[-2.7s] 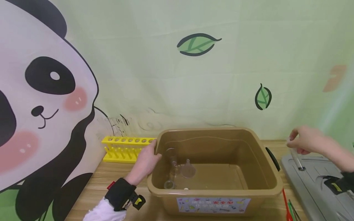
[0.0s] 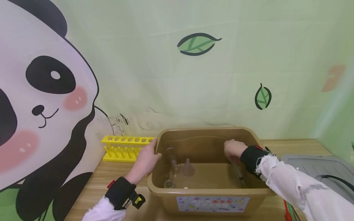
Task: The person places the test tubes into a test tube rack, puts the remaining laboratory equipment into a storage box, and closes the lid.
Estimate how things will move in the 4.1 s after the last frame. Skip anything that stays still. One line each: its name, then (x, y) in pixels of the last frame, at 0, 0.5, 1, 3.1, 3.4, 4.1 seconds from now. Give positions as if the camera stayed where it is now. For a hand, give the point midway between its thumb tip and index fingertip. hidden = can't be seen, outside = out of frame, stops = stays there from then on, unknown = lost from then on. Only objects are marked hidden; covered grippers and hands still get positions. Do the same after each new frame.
clear plastic syringe: (238, 171) (240, 175) stops
right hand: (228, 158) (231, 162) (221, 162) (227, 155) unknown

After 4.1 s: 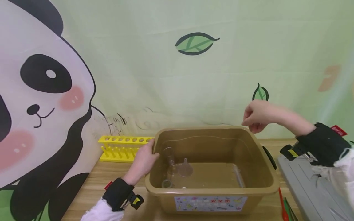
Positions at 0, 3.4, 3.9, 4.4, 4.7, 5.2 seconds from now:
red plastic spoon: (283, 204) hidden hidden hidden (278, 145) (256, 144)

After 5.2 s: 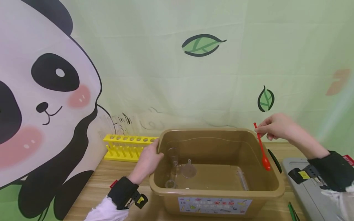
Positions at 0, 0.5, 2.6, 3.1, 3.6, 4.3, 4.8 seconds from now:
red plastic spoon: (262, 147) (239, 149) hidden hidden (238, 179) stops
right hand: (248, 132) (228, 135) unknown

